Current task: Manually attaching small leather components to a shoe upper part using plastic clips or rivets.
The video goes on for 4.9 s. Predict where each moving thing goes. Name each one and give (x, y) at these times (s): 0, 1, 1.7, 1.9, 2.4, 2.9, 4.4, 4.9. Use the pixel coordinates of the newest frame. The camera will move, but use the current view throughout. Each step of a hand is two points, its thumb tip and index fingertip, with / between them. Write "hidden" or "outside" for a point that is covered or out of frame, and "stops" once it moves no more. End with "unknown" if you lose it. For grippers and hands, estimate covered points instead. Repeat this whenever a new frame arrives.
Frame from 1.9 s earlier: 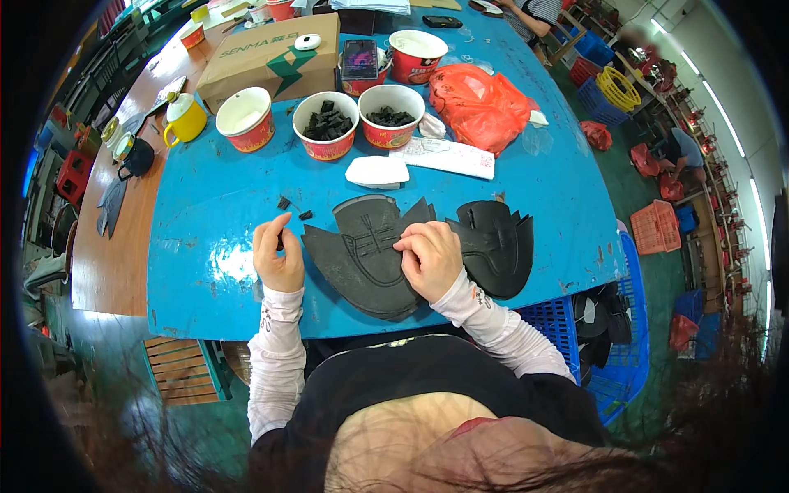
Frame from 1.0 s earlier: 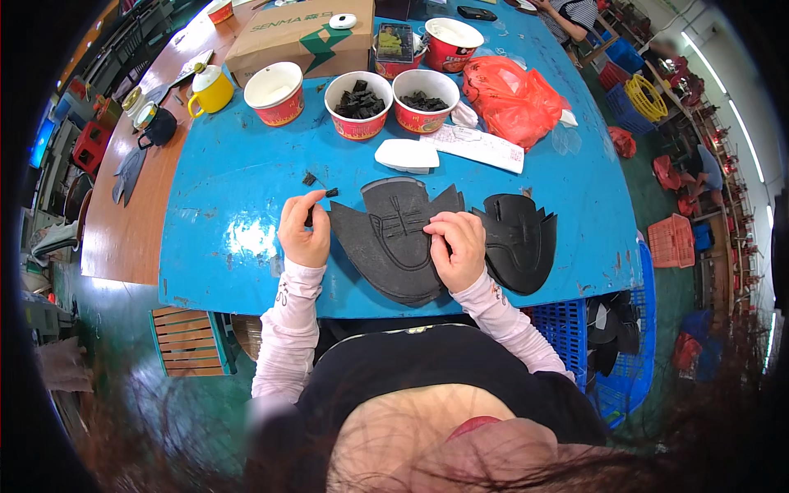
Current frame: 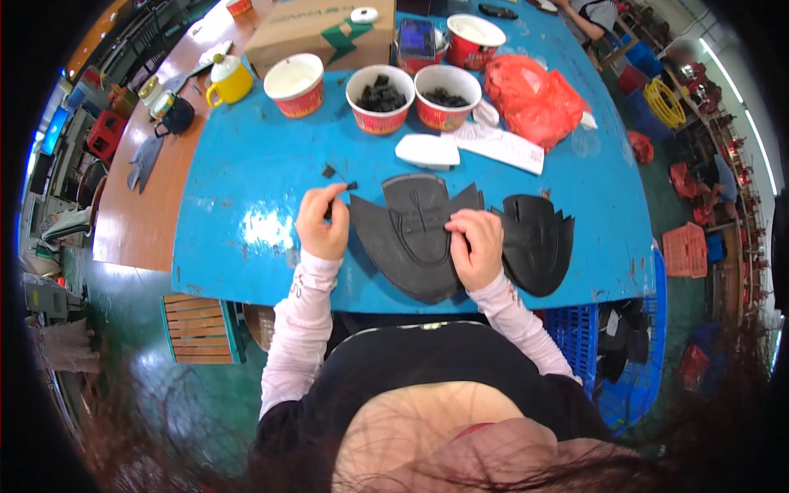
black leather shoe upper: (417, 235) (417, 235) (417, 235) (417, 235) (417, 235) (417, 232) (536, 240) (532, 235)
left hand: (334, 201)/(342, 186) (338, 199)/(344, 187) (336, 197)/(342, 186) (336, 194)/(343, 182) (339, 198)/(344, 185) (335, 198)/(343, 185) (416, 311)/(426, 291) (393, 287)/(405, 268)
right hand: (459, 233)/(453, 227) (457, 234)/(449, 228) (461, 229)/(458, 222) (465, 228)/(457, 221) (439, 233)/(426, 228) (428, 297)/(428, 270) (562, 269)/(560, 265) (501, 261)/(514, 242)

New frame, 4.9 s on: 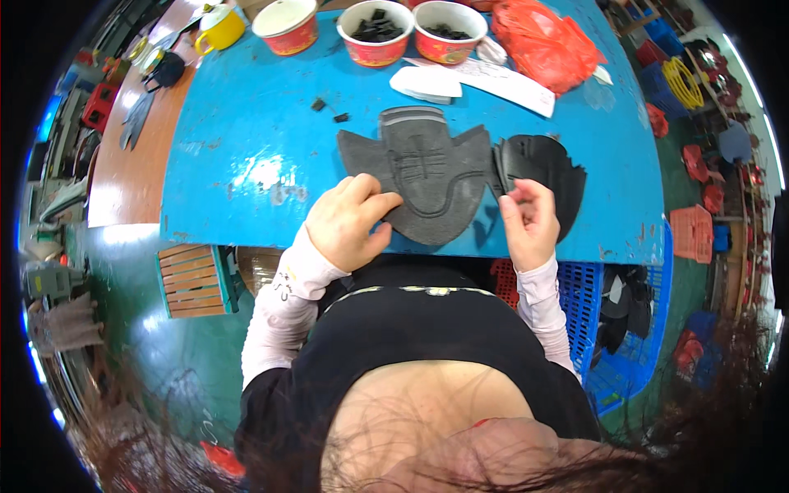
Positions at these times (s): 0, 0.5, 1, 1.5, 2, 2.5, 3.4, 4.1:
bunch of small black leather strips: hidden (414, 180) (410, 187) (420, 202) hidden hidden hidden hidden
left hand: (382, 223)/(395, 202) (409, 188)/(417, 142) (413, 202)/(415, 161) (416, 211)/(425, 192) (394, 186)/(403, 173) (415, 172)/(428, 151) (419, 206)/(420, 199) (421, 215)/(421, 205)
right hand: (502, 203)/(517, 184) (454, 182)/(461, 154) (428, 194)/(435, 173) (437, 210)/(450, 195) (451, 154)/(446, 146) (454, 149)/(448, 140) (433, 201)/(441, 182) (433, 212)/(439, 190)

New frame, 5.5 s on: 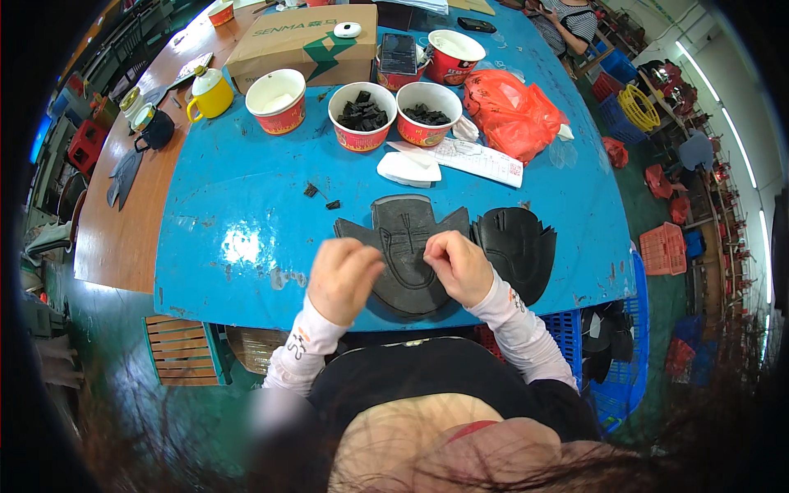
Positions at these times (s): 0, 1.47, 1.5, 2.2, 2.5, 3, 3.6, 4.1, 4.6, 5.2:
left hand: (375, 265)/(374, 255) (375, 270)/(386, 256) (375, 270)/(386, 256) (381, 261)/(394, 239) (384, 261)/(394, 240) (383, 261)/(394, 242) (383, 259)/(395, 239) (378, 255)/(383, 238) (400, 291)/(403, 270) (414, 294)/(421, 278)
right hand: (427, 260)/(434, 254) (411, 238)/(416, 231) (411, 238)/(415, 231) (423, 241)/(415, 236) (426, 245)/(417, 238) (432, 243)/(423, 233) (422, 247)/(412, 239) (423, 241)/(414, 239) (419, 280)/(423, 268) (425, 291)/(435, 282)

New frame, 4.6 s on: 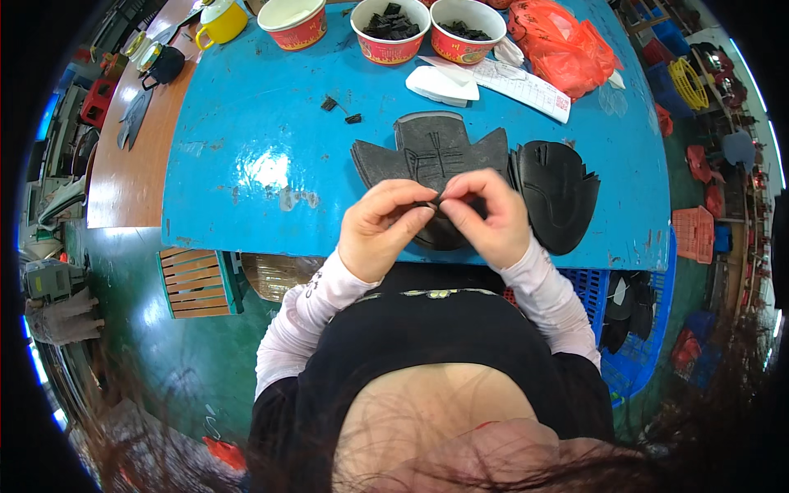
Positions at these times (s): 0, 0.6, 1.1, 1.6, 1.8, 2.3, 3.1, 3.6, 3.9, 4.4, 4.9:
left hand: (423, 216)/(429, 192) (439, 221)/(449, 203) (415, 193)/(424, 179) (437, 189)/(449, 168) (435, 190)/(443, 175) (436, 185)/(442, 166) (435, 203)/(444, 188) (399, 197)/(411, 182) (403, 189)/(414, 175) (402, 200)/(413, 182) (409, 191)/(421, 170)
right hand: (447, 205)/(452, 193) (452, 220)/(464, 210) (475, 170)/(476, 165) (461, 175)/(459, 165) (468, 185)/(462, 173) (473, 181)/(474, 166) (448, 199)/(458, 193) (452, 173)/(463, 169) (463, 154)/(474, 144) (444, 169)/(446, 162) (441, 169)/(443, 165)

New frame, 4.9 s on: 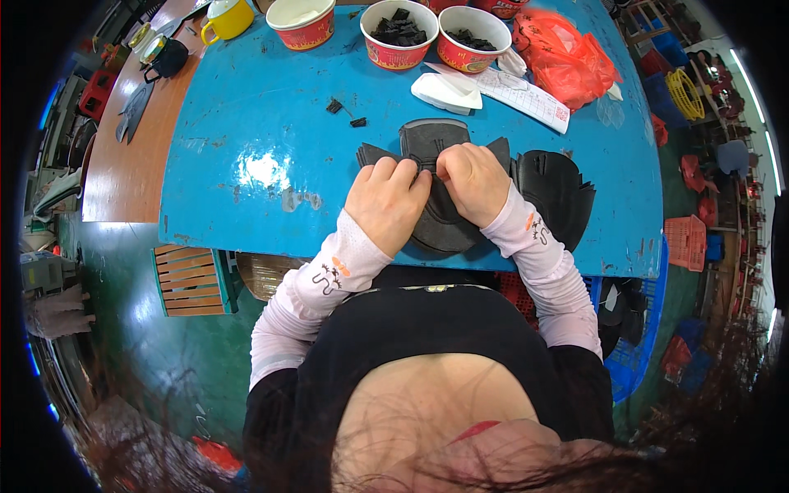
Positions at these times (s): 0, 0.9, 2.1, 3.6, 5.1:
left hand: (411, 196)/(424, 176) (408, 191)/(421, 170) (402, 187)/(408, 175) (433, 226)/(447, 207) (440, 205)/(451, 188)
right hand: (443, 175)/(445, 171) (470, 169)/(460, 164) (490, 185)/(492, 170) (450, 224)/(457, 209) (481, 189)/(475, 182)

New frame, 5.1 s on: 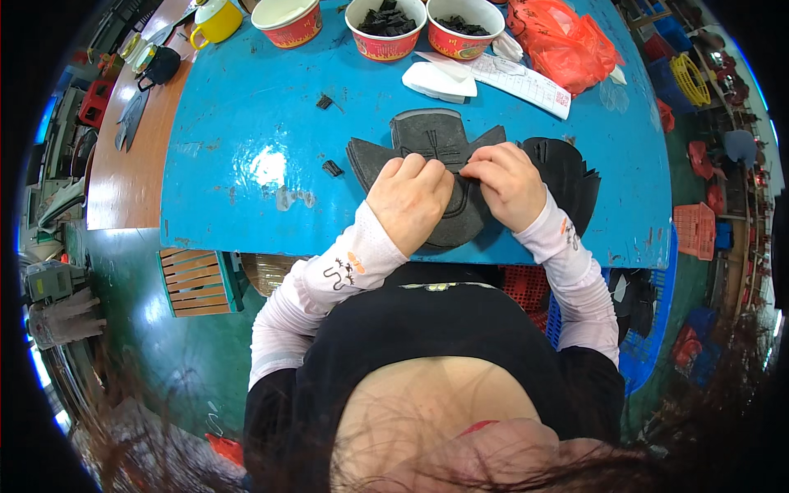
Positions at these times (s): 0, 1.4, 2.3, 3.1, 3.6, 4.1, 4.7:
black leather shoe upper: (441, 171) (441, 171) (441, 171) (441, 171) (430, 168) (547, 187) (556, 189)
bunch of small black leather strips: hidden (428, 226) hidden hidden (357, 210) (415, 208) hidden
left hand: (434, 198)/(445, 181) (426, 234)/(436, 216) (408, 201)/(418, 184) (397, 197)/(412, 176) (369, 217)/(363, 193) (411, 214)/(414, 180) (428, 215)/(435, 196)
right hand: (476, 180)/(469, 173) (445, 229)/(461, 219) (437, 181)/(435, 175) (466, 195)/(457, 181) (444, 227)/(442, 214) (572, 237)/(576, 239) (449, 209)/(457, 200)

